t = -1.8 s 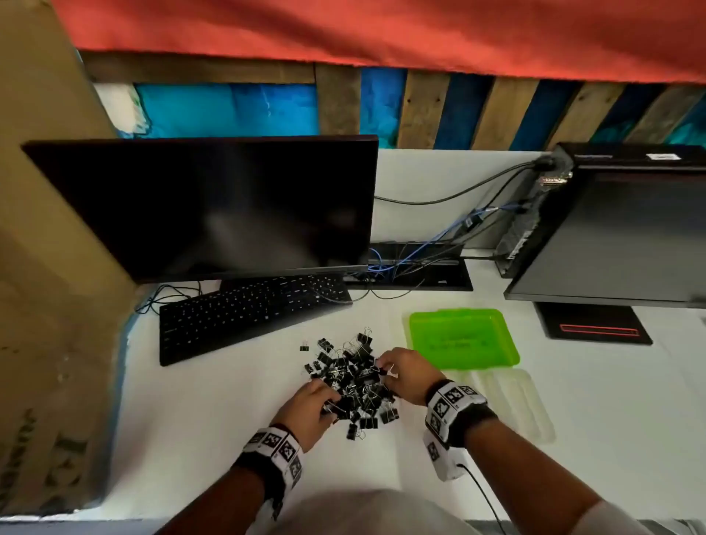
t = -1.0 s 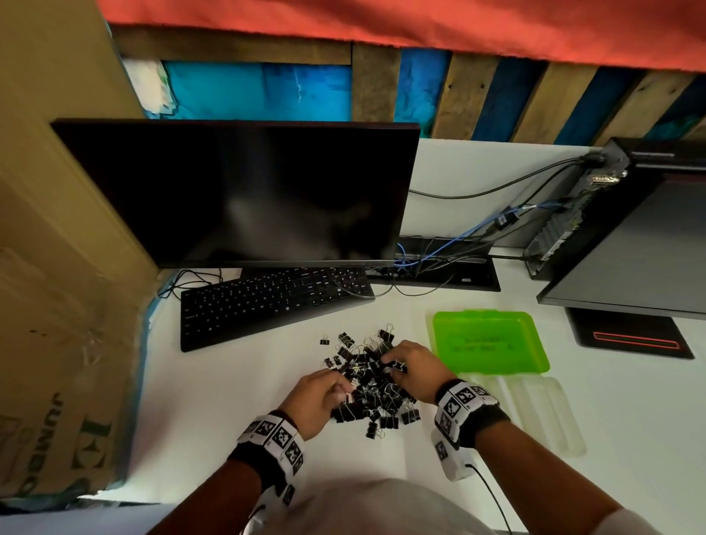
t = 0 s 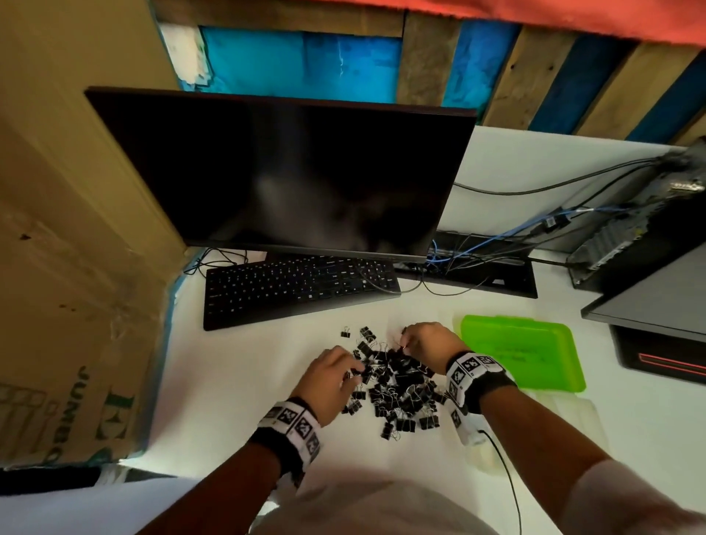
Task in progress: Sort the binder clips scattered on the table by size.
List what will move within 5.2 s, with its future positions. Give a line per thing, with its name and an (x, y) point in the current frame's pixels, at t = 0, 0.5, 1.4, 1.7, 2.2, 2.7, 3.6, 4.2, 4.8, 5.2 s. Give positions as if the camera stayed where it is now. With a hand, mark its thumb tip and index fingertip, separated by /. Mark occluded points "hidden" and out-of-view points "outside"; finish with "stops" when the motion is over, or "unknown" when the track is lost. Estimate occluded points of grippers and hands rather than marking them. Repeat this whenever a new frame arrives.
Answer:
left hand: (360, 374)/(364, 365) (419, 381)/(414, 366) (415, 390)/(415, 391) (421, 383)/(420, 385) (314, 348)/(309, 349) (279, 401)/(274, 400) (250, 400)/(248, 384) (359, 436)/(360, 375) (385, 377)/(373, 343) (395, 386)/(399, 355)
right hand: (411, 348)/(402, 348) (439, 321)/(440, 326) (426, 373)/(418, 364) (437, 365)/(434, 366) (380, 353)/(384, 351) (330, 377)/(333, 377) (335, 381)/(311, 378) (415, 435)/(418, 380) (419, 384)/(406, 385) (430, 365)/(429, 344)

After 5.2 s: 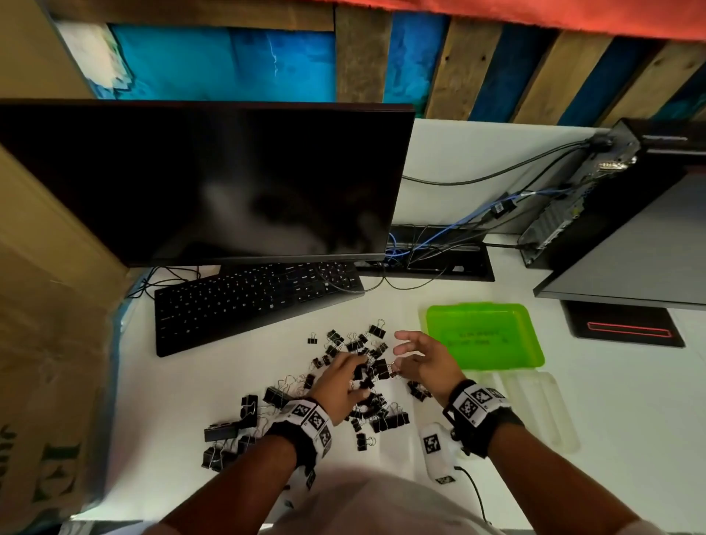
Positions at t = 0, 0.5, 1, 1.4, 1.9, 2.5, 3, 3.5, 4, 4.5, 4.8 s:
left hand: (367, 387)/(368, 356) (312, 411)/(331, 383) (381, 421)/(384, 401) (377, 416)/(376, 396) (391, 426)/(393, 417) (288, 430)/(276, 392) (238, 423)/(234, 389) (275, 411)/(283, 393) (344, 425)/(355, 411) (334, 384)/(364, 360) (355, 379)/(372, 363)
right hand: (399, 362)/(395, 341) (417, 388)/(395, 380) (398, 417)/(389, 399) (405, 417)/(395, 404) (404, 426)/(398, 413) (354, 431)/(351, 429) (287, 448)/(283, 447) (308, 428)/(295, 426) (367, 458)/(365, 452) (384, 378)/(379, 379) (376, 364)/(366, 356)

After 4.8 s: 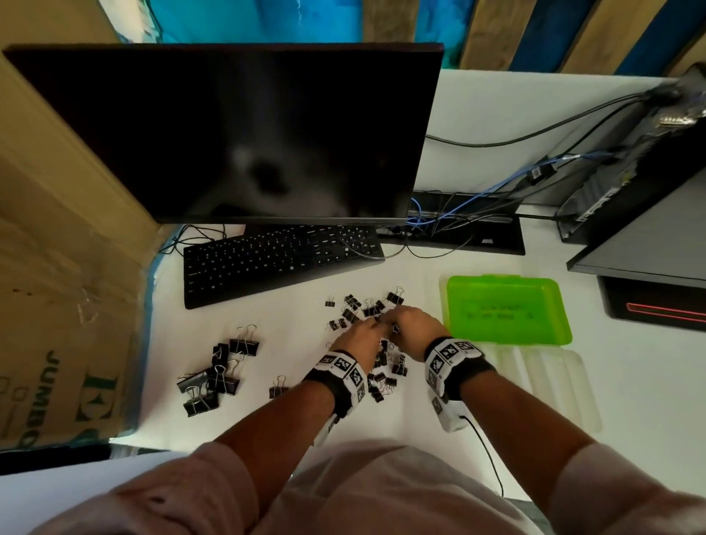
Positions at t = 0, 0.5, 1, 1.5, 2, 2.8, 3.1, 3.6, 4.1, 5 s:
left hand: (370, 342)/(387, 329) (386, 338)/(390, 338) (377, 307)/(376, 286) (371, 296)/(373, 294) (288, 400)/(290, 392) (303, 406)/(294, 366) (336, 344)/(338, 325) (346, 318)/(358, 310) (352, 309)/(354, 311) (292, 385)/(295, 385)
right hand: (391, 329)/(382, 321) (418, 316)/(410, 297) (412, 298)/(393, 277) (409, 292)/(402, 294) (345, 403)/(331, 412) (314, 386)/(313, 370) (406, 323)/(394, 321) (410, 326)/(400, 322) (435, 360)/(422, 341) (387, 363)/(387, 371)

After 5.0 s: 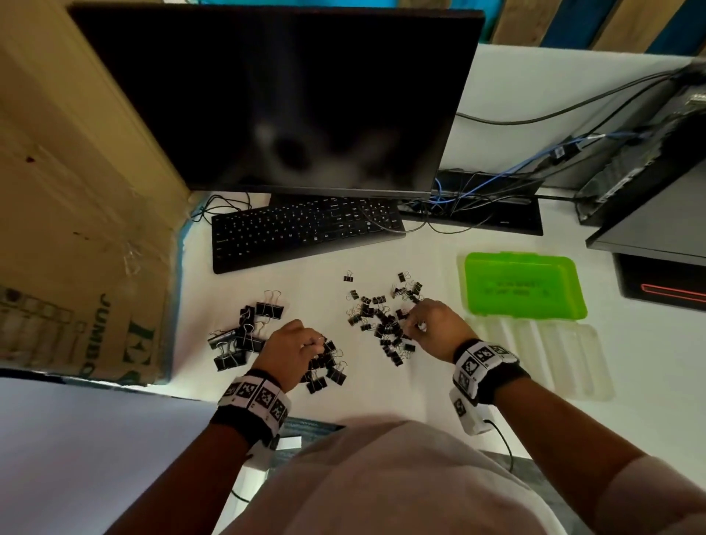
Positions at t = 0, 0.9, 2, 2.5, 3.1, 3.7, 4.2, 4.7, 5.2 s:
medium black binder clip: hidden hidden hidden hidden hidden hidden (406, 393) (389, 390) (389, 390)
left hand: (319, 342)/(321, 343) (314, 352)/(308, 341) (283, 349)/(295, 325) (350, 392)/(356, 356) (350, 331)/(351, 316) (352, 296)/(370, 286) (342, 370)/(368, 357) (378, 338)/(387, 321) (358, 305)/(377, 286)
right hand: (408, 327)/(408, 334) (397, 312)/(397, 306) (390, 297)/(384, 302) (406, 317)/(401, 320) (382, 351)/(379, 353) (416, 327)/(406, 329) (409, 381)/(403, 373) (397, 354)/(403, 349) (431, 341)/(437, 341)

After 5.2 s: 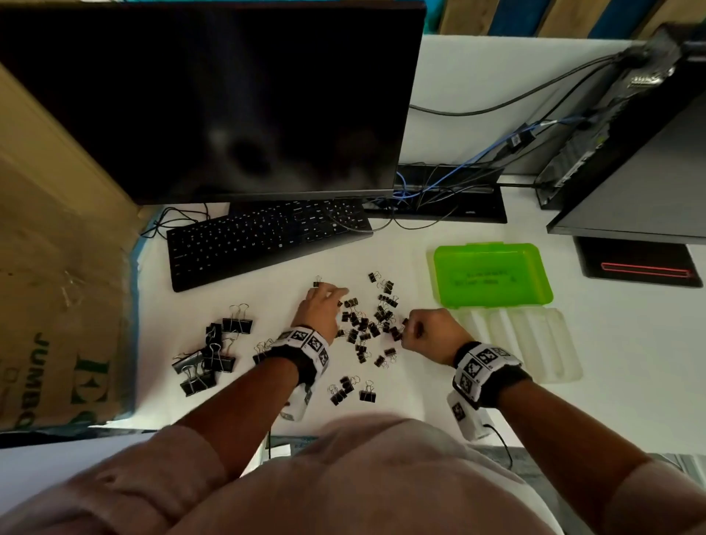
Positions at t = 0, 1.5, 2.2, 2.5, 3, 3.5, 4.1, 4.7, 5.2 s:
left hand: (329, 311)/(348, 290) (320, 282)/(327, 279) (320, 295)/(340, 272) (319, 311)/(344, 310) (315, 320)/(330, 310) (322, 337)/(332, 335) (341, 344)/(347, 338) (344, 330)/(360, 313) (346, 338)/(359, 338)
right hand: (405, 341)/(410, 341) (412, 280)/(409, 278) (399, 290)/(395, 291) (417, 291)/(414, 294) (408, 288)/(406, 284) (402, 305)/(399, 304) (376, 389)/(369, 385) (373, 318)/(381, 320) (388, 329)/(395, 336)

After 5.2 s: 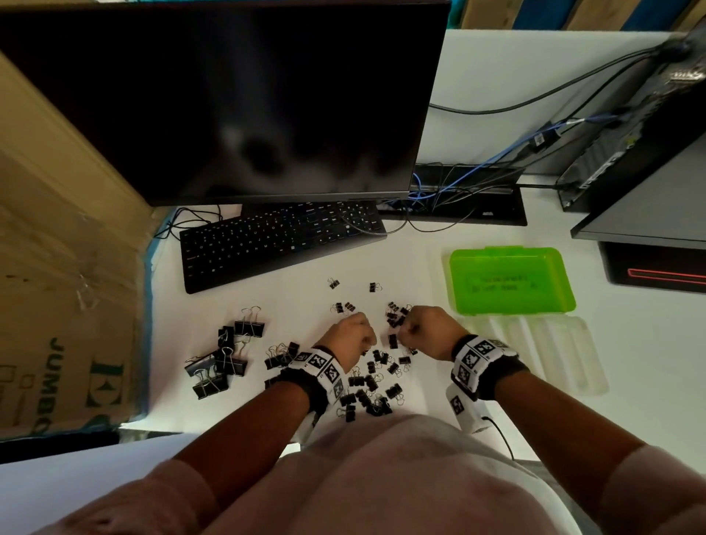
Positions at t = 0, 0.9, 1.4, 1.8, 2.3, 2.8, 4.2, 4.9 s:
left hand: (359, 343)/(372, 344) (350, 376)/(359, 364) (362, 354)/(376, 343) (390, 340)/(399, 327) (417, 338)/(416, 331) (361, 345)/(368, 326) (363, 337)/(363, 298) (357, 349)/(367, 290)
right hand: (403, 335)/(409, 343) (431, 354)/(429, 345) (420, 330)/(422, 321) (435, 337)/(436, 339) (450, 318)/(441, 304) (430, 331)/(425, 331) (418, 345)/(417, 326) (400, 354)/(405, 291)

